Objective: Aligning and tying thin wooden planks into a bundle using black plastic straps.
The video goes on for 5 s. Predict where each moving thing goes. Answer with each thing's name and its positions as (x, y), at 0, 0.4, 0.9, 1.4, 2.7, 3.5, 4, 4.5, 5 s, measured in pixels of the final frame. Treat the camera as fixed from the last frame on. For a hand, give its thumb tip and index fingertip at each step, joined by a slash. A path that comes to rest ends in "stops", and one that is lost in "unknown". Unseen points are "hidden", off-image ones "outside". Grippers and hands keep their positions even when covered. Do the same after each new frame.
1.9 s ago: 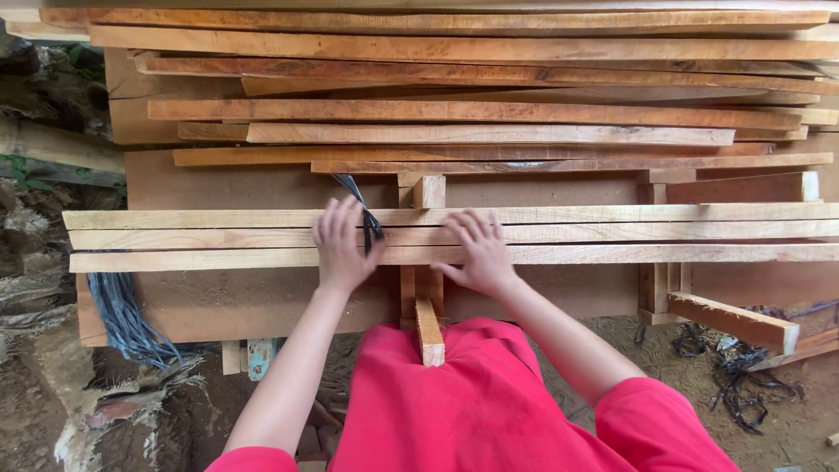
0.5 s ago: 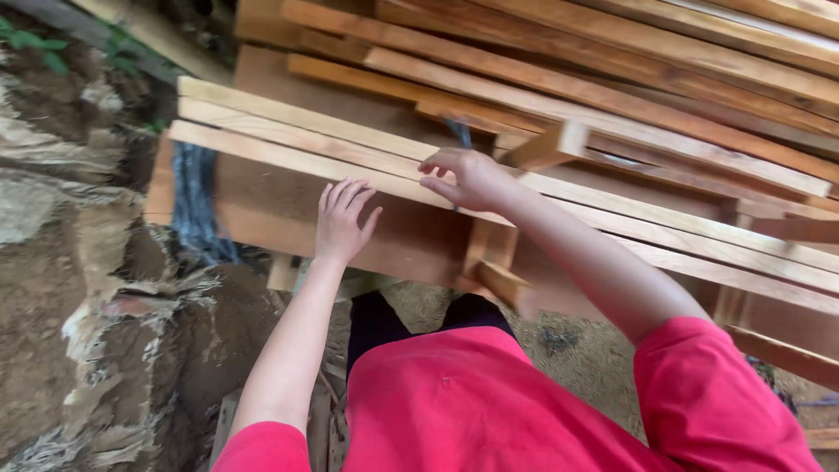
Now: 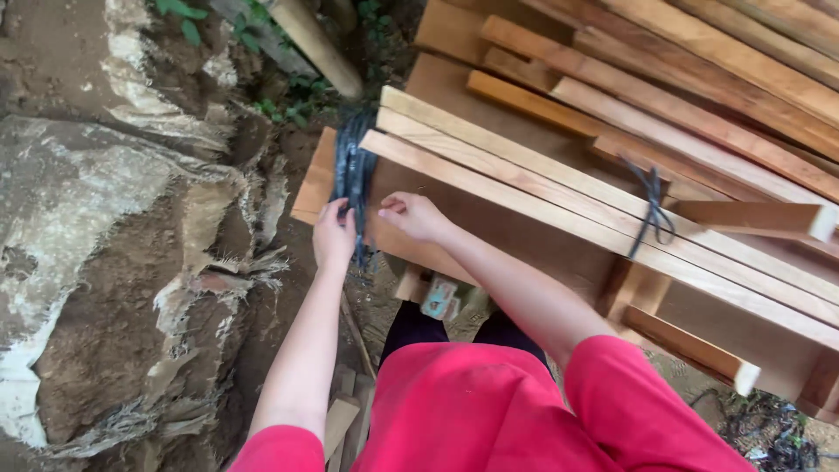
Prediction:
black plastic strap: hidden (375, 204) (415, 211) (507, 234) outside outside (801, 389) (685, 369) (718, 393)
left hand: (353, 213)/(349, 204) (348, 211)/(364, 208) (366, 205)/(358, 203) (365, 207)/(353, 208) outside/(838, 303) outside (802, 396)/(795, 390) (779, 301)/(769, 289) (825, 323)/(765, 304)
right hand: (381, 216)/(383, 207) (373, 194)/(380, 197) (410, 216)/(408, 216) (485, 196)/(481, 198) outside outside (809, 351)/(791, 340) (725, 366)/(712, 362) (756, 363)/(730, 364)

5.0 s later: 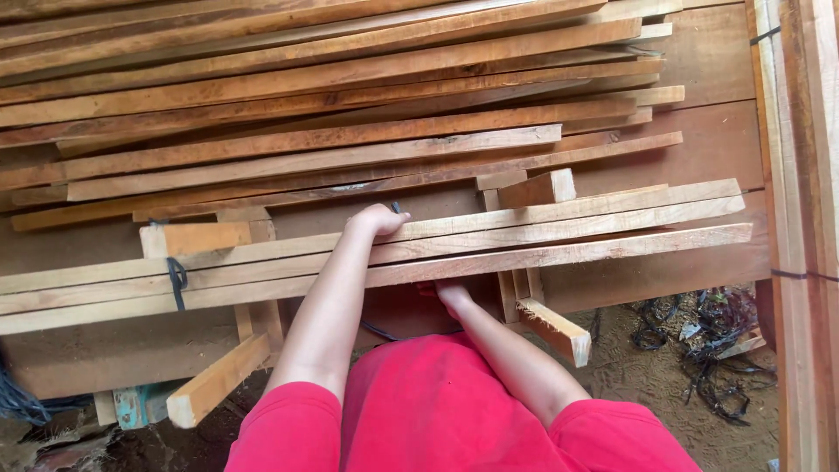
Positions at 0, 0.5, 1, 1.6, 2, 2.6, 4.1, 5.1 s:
black plastic strap: (380, 328) (398, 213) (413, 202) (418, 222) (424, 224) (429, 259) (416, 213) (415, 218)
left hand: (408, 218)/(384, 224) (400, 213)/(394, 217) (400, 208)/(406, 203) (405, 219)/(404, 218) (409, 220)/(410, 221) (405, 209)/(410, 211) (414, 205)/(408, 219) (408, 215)/(410, 212)
right hand: (417, 276)/(423, 282) (427, 271)/(432, 277) (416, 283)/(433, 293) (423, 268)/(430, 287) (430, 258)/(434, 277) (429, 252)/(433, 264) (407, 220)/(403, 225) (418, 225)/(411, 219)

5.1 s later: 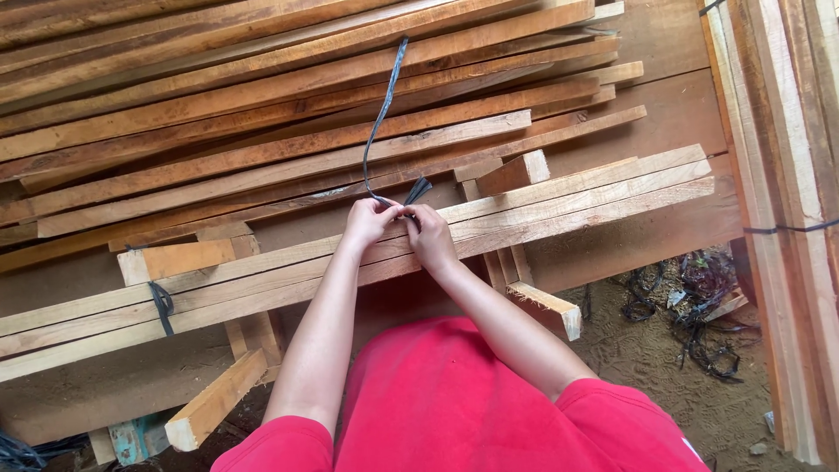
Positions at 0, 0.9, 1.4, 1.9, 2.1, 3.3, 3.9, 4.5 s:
black plastic strap: (404, 212) (401, 225) (395, 208) (399, 230) (397, 209) (400, 227) (400, 224) (399, 218)
left hand: (398, 211)/(399, 208) (400, 206)/(399, 209) (389, 195)/(398, 208) (392, 193)/(402, 206) (383, 187)/(395, 198) (403, 206)/(405, 223) stops
right hand: (407, 219)/(400, 214) (411, 236)/(406, 234) (403, 212)/(397, 217) (405, 246)/(408, 249) (404, 209)/(406, 223) (403, 238)/(406, 244) (402, 236)/(403, 214) (403, 228)/(396, 227)

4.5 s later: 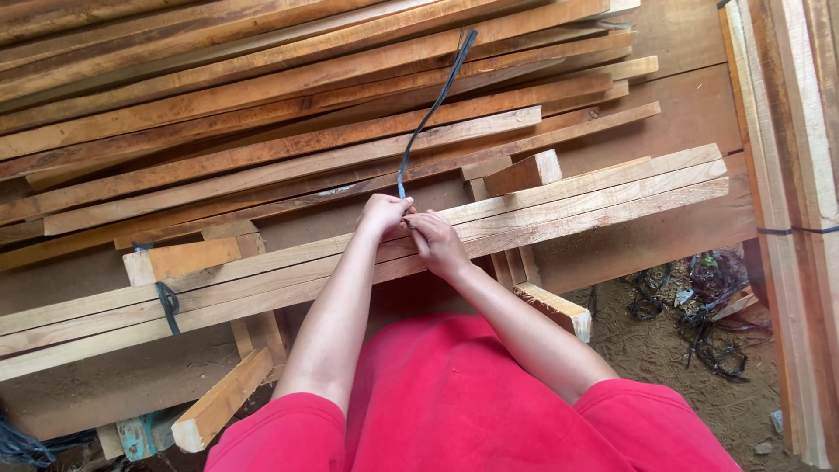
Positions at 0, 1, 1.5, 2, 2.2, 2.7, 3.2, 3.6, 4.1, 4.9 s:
black plastic strap: (406, 216) (404, 200) (408, 205) (412, 205) (411, 204) (421, 203) (413, 212) (410, 211) (409, 218) (408, 221)
left hand: (412, 202)/(413, 211) (402, 171)/(412, 175) (393, 213)/(402, 210) (398, 210)/(404, 203) (405, 211)/(406, 203) (408, 209)/(408, 207) (409, 208)/(410, 205) (407, 204)/(406, 205) (401, 194)/(394, 195) (403, 197)/(399, 201)
right hand: (411, 227)/(403, 226) (406, 210)/(401, 207) (408, 210)/(401, 211) (408, 211)/(402, 207) (407, 205)/(403, 207) (412, 210)/(406, 202) (402, 226)/(415, 221) (418, 212)/(425, 214) (419, 236)/(424, 242) (418, 220)/(418, 226)

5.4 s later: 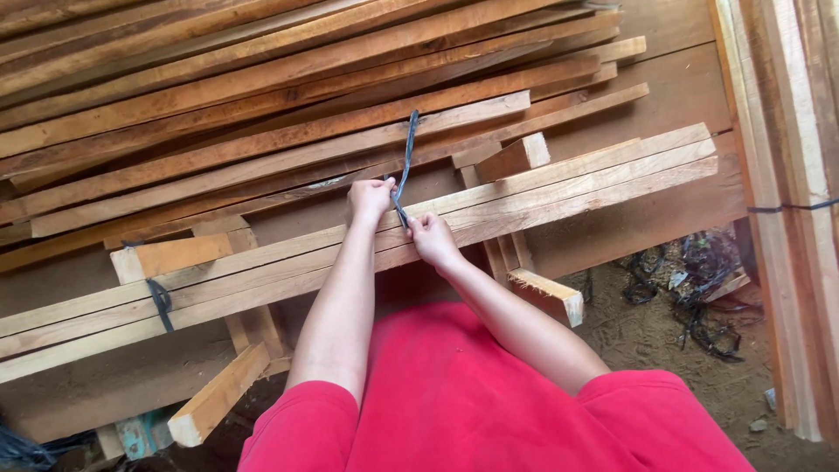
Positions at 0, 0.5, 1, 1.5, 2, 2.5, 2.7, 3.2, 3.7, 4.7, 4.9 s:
bundle of thin pale wooden planks: (325, 257) (325, 257) (328, 256) (324, 257) (317, 259) (317, 251) (319, 259) (315, 282) (320, 287) stops
left hand: (393, 183)/(394, 189) (388, 185)/(393, 195) (344, 224)/(331, 219) (340, 221)/(331, 227) (330, 224)/(326, 230) (330, 233)/(313, 224) (334, 249)/(314, 231) (336, 294)/(313, 247) (338, 299)/(321, 257) (265, 323)/(312, 291) (244, 323)/(302, 292)
right hand: (411, 221)/(411, 232) (405, 227)/(406, 242) (417, 213)/(426, 200) (413, 212)/(422, 200) (358, 226)/(357, 207) (338, 254)/(368, 225) (339, 254)/(366, 219) (370, 289)/(370, 241) (376, 294)/(372, 247) (370, 310)/(357, 254) (377, 300)/(367, 256)

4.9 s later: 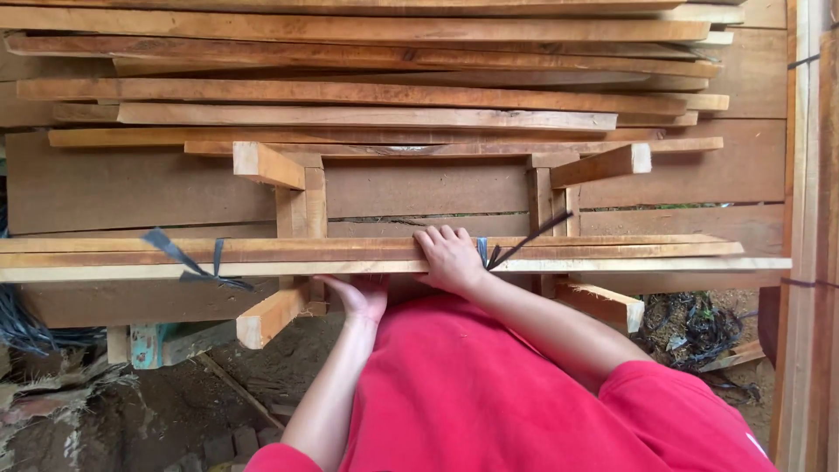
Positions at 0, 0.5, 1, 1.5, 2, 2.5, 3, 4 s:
bundle of thin pale wooden planks: (378, 257) (381, 245) (383, 225) (391, 223) (390, 218) (388, 224) stops
left hand: (299, 268)/(347, 256) (321, 247)/(353, 244) (328, 224)/(347, 227) (337, 219)/(357, 226) (297, 227)/(322, 235) (284, 231)/(305, 237) stops
right hand: (420, 279)/(420, 234) (416, 256)/(422, 216) (420, 257)/(408, 193) (427, 256)/(421, 187) (430, 199)/(457, 198) (428, 197)/(449, 192) (413, 214)/(441, 206) (444, 206)/(463, 207)

